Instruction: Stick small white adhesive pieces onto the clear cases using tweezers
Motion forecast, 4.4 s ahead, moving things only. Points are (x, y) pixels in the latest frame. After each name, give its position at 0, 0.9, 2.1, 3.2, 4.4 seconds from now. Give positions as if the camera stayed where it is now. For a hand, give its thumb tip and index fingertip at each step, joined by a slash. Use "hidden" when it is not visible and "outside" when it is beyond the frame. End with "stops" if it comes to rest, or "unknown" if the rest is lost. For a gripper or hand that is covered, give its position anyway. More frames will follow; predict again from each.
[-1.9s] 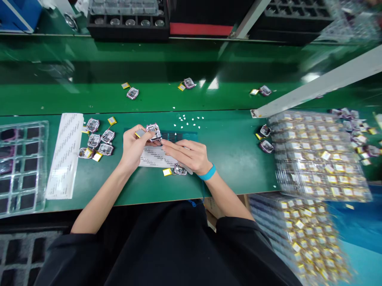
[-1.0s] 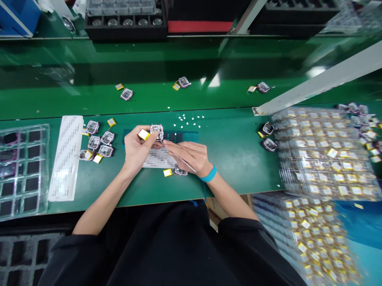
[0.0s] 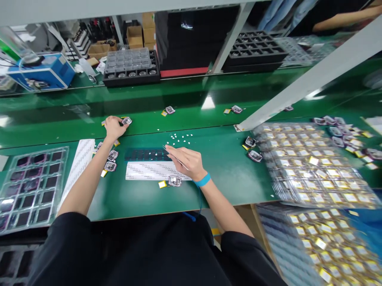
metal tweezers: (178, 160) (174, 157) (175, 154) (169, 164) (179, 150)
clear case with yellow battery: (124, 134) (97, 131) stops
clear case with yellow battery: (127, 122) (156, 151) (155, 153) (157, 157) (163, 156)
left hand: (133, 122)/(124, 124) (165, 154)/(165, 155) (161, 158)/(167, 154) (163, 158)/(161, 157) (168, 160)/(166, 155)
right hand: (170, 155)/(163, 149) (166, 156)/(165, 153) (169, 153)/(166, 151) (170, 158)/(163, 156) (168, 149)/(166, 160)

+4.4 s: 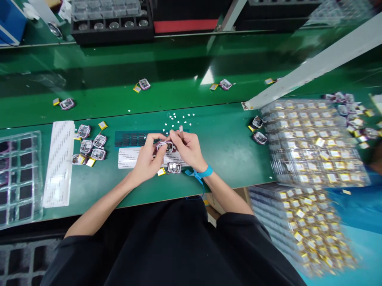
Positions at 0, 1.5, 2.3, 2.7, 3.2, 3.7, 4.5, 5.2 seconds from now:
metal tweezers: (181, 133) (213, 152) (205, 150) (204, 150) (205, 153) (188, 132) (189, 124) (171, 146)
clear case with yellow battery: (165, 146) (176, 155) (175, 157) (175, 157) (175, 158) (169, 144) (155, 130) (142, 129)
left hand: (167, 146)/(164, 140) (177, 154)/(181, 153) (183, 166)/(184, 150) (184, 166)/(184, 150) (179, 158)/(185, 153) (166, 145)/(171, 143) (154, 130)/(157, 129) (149, 128)/(144, 129)
right hand: (167, 133)/(165, 146) (207, 149)/(197, 154) (197, 145)/(184, 153) (195, 146)/(182, 152) (199, 146)/(186, 152) (183, 131)/(177, 133) (182, 118)/(172, 112) (167, 147)/(156, 147)

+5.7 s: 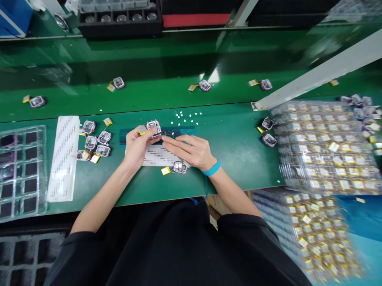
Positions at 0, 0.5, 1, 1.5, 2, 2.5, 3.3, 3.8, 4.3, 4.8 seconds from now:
metal tweezers: (178, 144) (177, 146) (183, 151) (187, 148) (190, 141) (178, 144) (185, 144) (177, 144) (180, 146) (174, 151)
clear case with yellow battery: (154, 129) (155, 128) (153, 126) (108, 83) (107, 89) (104, 98) stops
clear case with yellow battery: (118, 83) (118, 83) (118, 83) (118, 83) (134, 100) (162, 139) (164, 143) stops
left hand: (158, 128)/(151, 133) (160, 127)/(153, 128) (160, 128)/(153, 128) (118, 87)/(114, 86) (131, 89)/(125, 93) (164, 136)/(164, 132) (172, 143)/(172, 139) (169, 145)/(170, 139) (168, 144)/(164, 141) (165, 142)/(163, 144)
right hand: (172, 146)/(160, 146) (171, 149)/(160, 143) (174, 145)/(166, 138) (177, 141)/(168, 136) (186, 136)/(173, 129) (171, 143)/(167, 139) (179, 139)/(170, 138) (182, 137)/(170, 132) (176, 147)/(166, 139) (179, 146)/(162, 138)

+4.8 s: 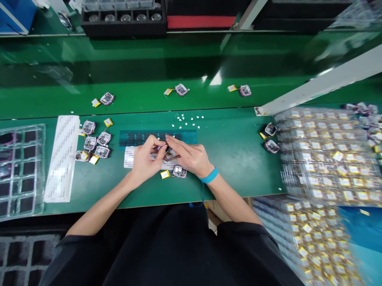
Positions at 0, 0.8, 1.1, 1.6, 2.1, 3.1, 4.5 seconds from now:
metal tweezers: (174, 154) (184, 136) (214, 139) (223, 160) (221, 162) (212, 157) (195, 134)
clear case with yellow battery: (163, 149) (168, 151) (175, 155) (178, 161) (180, 161) (182, 162) (173, 146)
left hand: (165, 146)/(163, 148) (171, 148)/(165, 147) (178, 154)/(179, 153) (182, 160)/(184, 160) (182, 159)/(184, 159) (183, 170)/(191, 152) (169, 147)/(176, 143)
right hand: (180, 149)/(163, 141) (167, 144)/(165, 146) (205, 131)/(185, 141) (217, 155)/(207, 158) (216, 160)/(207, 164) (202, 152)/(192, 158) (189, 131)/(183, 138)

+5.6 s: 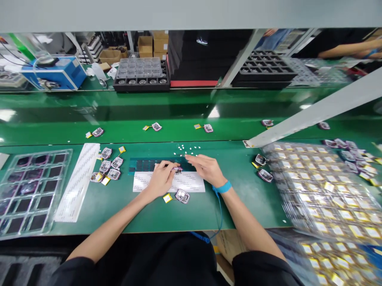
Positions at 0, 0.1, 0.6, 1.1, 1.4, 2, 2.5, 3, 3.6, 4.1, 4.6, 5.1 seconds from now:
metal tweezers: (192, 160) (201, 156) (195, 163) (183, 185) (182, 188) (186, 183) (192, 177) (197, 177) (180, 172) (172, 170) (173, 171) (177, 175)
clear case with yellow battery: (177, 169) (176, 169) (160, 158) (163, 161) (164, 163) (165, 163) (149, 149) (137, 144) (119, 135) stops
clear case with yellow battery: (156, 126) (156, 126) (156, 126) (156, 126) (156, 126) (156, 126) (156, 126) (138, 130) (137, 171) (145, 169) (147, 164) (153, 165)
left hand: (173, 170)/(180, 168) (174, 172)/(181, 171) (160, 158)/(160, 161) (166, 164)/(156, 167) (168, 166)/(158, 169) (171, 164)/(162, 167) (151, 149)/(148, 146) (143, 125)/(141, 122) (158, 156)/(160, 151) (162, 169)/(164, 161) (163, 169)/(164, 163) (168, 171)/(169, 168)
right hand: (191, 160)/(184, 158) (197, 155)/(189, 151) (192, 164)/(186, 159) (177, 181)/(168, 181) (177, 183)/(167, 184) (179, 181)/(172, 173) (185, 173)/(181, 166) (190, 169)/(185, 165) (175, 170)/(168, 165) (167, 168)/(163, 165) (168, 169)/(163, 167) (173, 166)/(167, 164)

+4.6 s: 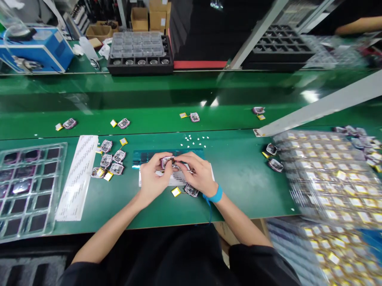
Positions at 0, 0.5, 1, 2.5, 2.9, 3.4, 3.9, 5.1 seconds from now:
metal tweezers: (184, 165) (188, 169) (188, 167) (192, 160) (232, 170) (235, 180) (240, 176) (213, 171)
clear case with yellow battery: (168, 163) (172, 165) (175, 164) (185, 165) (191, 174) (199, 173) (200, 176) (195, 177)
left hand: (172, 163)/(173, 156) (179, 165)/(178, 162) (177, 164)/(176, 153) (180, 168)/(178, 163) (183, 172)/(184, 172) (183, 169)/(182, 170) (186, 171)/(187, 169) (190, 185)/(193, 170)
right hand: (178, 163)/(173, 161) (183, 160)/(176, 157) (185, 158)/(176, 149) (182, 154)/(178, 160) (233, 161)/(219, 169) (227, 177)/(219, 177) (240, 174)/(229, 172) (206, 167)/(200, 173)

